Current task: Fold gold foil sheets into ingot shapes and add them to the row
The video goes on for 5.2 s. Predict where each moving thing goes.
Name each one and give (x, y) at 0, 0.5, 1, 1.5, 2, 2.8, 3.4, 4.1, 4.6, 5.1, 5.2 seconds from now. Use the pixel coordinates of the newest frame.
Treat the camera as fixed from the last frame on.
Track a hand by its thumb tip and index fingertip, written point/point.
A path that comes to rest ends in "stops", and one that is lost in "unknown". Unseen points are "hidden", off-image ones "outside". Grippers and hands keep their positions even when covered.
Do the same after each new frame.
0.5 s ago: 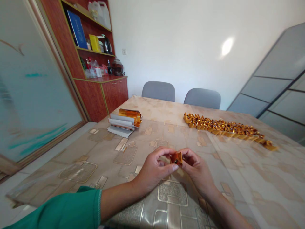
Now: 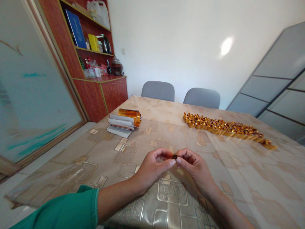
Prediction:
gold foil ingot: (174, 157) (174, 162) (172, 165) (176, 168) (175, 163) (175, 161) (174, 161) (170, 161) stops
left hand: (176, 161)/(172, 157) (174, 159)/(176, 163) (175, 163)/(175, 160) (176, 167)/(178, 168) (173, 159)/(172, 157) (171, 159)/(171, 152) (171, 160)/(169, 156) (172, 160)/(167, 159) stops
right hand: (176, 159)/(178, 160) (180, 162)/(180, 163) (178, 166)/(178, 166) (181, 168)/(176, 168) (179, 165)/(174, 165) (179, 161)/(174, 161) (178, 160)/(179, 165) (176, 160)/(178, 169) (176, 161)/(177, 168) (177, 159)/(184, 173) (177, 159)/(184, 173)

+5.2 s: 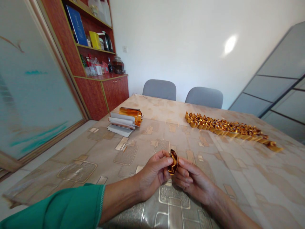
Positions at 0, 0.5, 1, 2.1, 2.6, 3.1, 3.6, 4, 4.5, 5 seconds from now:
gold foil ingot: (173, 163) (174, 162) (176, 162) (176, 163) (177, 170) (176, 166) (179, 165) (176, 157) (177, 160) (177, 162)
left hand: (176, 161)/(170, 161) (175, 160)/(171, 161) (174, 158)/(171, 159) (173, 159)/(174, 157) (175, 166)/(178, 164) (173, 161)/(177, 162) (179, 168)/(176, 157) (177, 162)/(171, 154) (177, 164)/(172, 154) (177, 166)/(171, 157)
right hand: (180, 160)/(187, 174) (181, 159)/(186, 175) (181, 160)/(180, 163) (183, 163)/(181, 163) (181, 167)/(177, 169) (180, 165)/(178, 166) (182, 160)/(179, 165) (187, 159)/(180, 156) (176, 171)/(174, 162) (178, 173)/(174, 164)

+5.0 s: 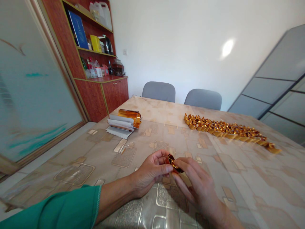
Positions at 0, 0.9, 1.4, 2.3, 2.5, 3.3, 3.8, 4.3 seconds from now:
gold foil ingot: (174, 164) (172, 157) (172, 160) (175, 160) (176, 161) (172, 158) (169, 156) (172, 159)
left hand: (174, 168)/(169, 159) (171, 160)/(172, 153) (171, 164)/(171, 156) (172, 166)/(171, 156) (170, 162)/(170, 156) (169, 156)/(167, 155) (173, 162)/(174, 151) (174, 165)/(179, 161)
right hand: (176, 175)/(171, 166) (178, 168)/(174, 162) (174, 168)/(171, 166) (175, 166)/(174, 162) (176, 164)/(175, 161) (174, 165)/(175, 163) (177, 161)/(172, 156) (176, 163)/(178, 167)

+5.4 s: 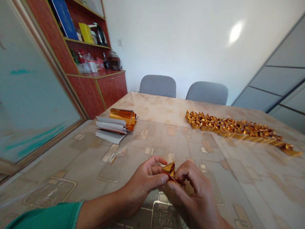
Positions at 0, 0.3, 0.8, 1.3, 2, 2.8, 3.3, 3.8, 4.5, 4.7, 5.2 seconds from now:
gold foil ingot: (171, 172) (171, 178) (171, 182) (173, 194) (172, 193) (171, 196) (168, 190) (168, 193) (174, 189) (173, 192) (174, 182)
left hand: (170, 177)/(167, 166) (166, 172)/(168, 165) (169, 176)/(166, 177) (171, 184)/(167, 184) (169, 187)/(166, 185) (172, 191)/(167, 188) (171, 187)/(165, 180) (172, 198)/(166, 182) (169, 189)/(170, 182) (170, 190)/(167, 184) (170, 184)/(167, 183)
right hand: (172, 182)/(179, 189) (179, 172)/(175, 173) (177, 178)/(176, 181) (179, 186)/(172, 188) (178, 185)/(181, 200) (179, 185)/(174, 201) (175, 183)/(176, 197) (176, 185)/(174, 197) (179, 181)/(177, 195) (180, 185)/(177, 198) (179, 176)/(177, 189)

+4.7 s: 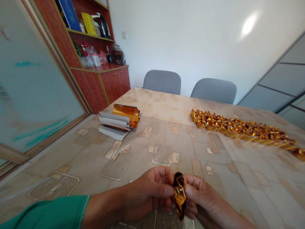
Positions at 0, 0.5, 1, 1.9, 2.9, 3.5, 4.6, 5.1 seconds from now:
gold foil ingot: (179, 195) (180, 185) (179, 190) (176, 191) (183, 195) (178, 180) (178, 176) (177, 176)
left hand: (177, 194)/(173, 187) (177, 188)/(172, 185) (176, 188)/(172, 184) (179, 189)/(174, 185) (179, 207)/(182, 171) (179, 190)/(172, 173) (172, 176)/(171, 166) (173, 178)/(173, 170)
right hand: (187, 189)/(182, 201) (186, 179)/(182, 192) (185, 183)/(184, 196) (185, 187)/(171, 190) (187, 183)/(181, 189) (180, 189)/(177, 184) (184, 191)/(172, 177) (183, 190)/(175, 181)

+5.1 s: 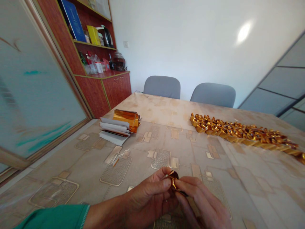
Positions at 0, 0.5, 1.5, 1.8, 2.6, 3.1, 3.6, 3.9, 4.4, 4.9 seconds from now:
gold foil ingot: (175, 182) (174, 180) (177, 181) (178, 181) (178, 180) (177, 179) (174, 182) (174, 182) (175, 181) (175, 189)
left hand: (171, 184)/(172, 176) (170, 181)/(173, 175) (172, 181)/(173, 171) (172, 184)/(173, 174) (175, 186)/(172, 173) (175, 185)/(172, 173) (176, 183)/(173, 174) (175, 179)/(173, 175) (176, 178)/(173, 173) (175, 184)/(175, 180)
right hand: (181, 196)/(173, 187) (180, 197)/(170, 184) (184, 191)/(176, 187) (185, 189)/(181, 186) (183, 190)/(178, 184) (184, 186)/(181, 178) (177, 192)/(169, 186) (176, 193)/(170, 188) (179, 190)/(172, 188) (184, 188)/(177, 187)

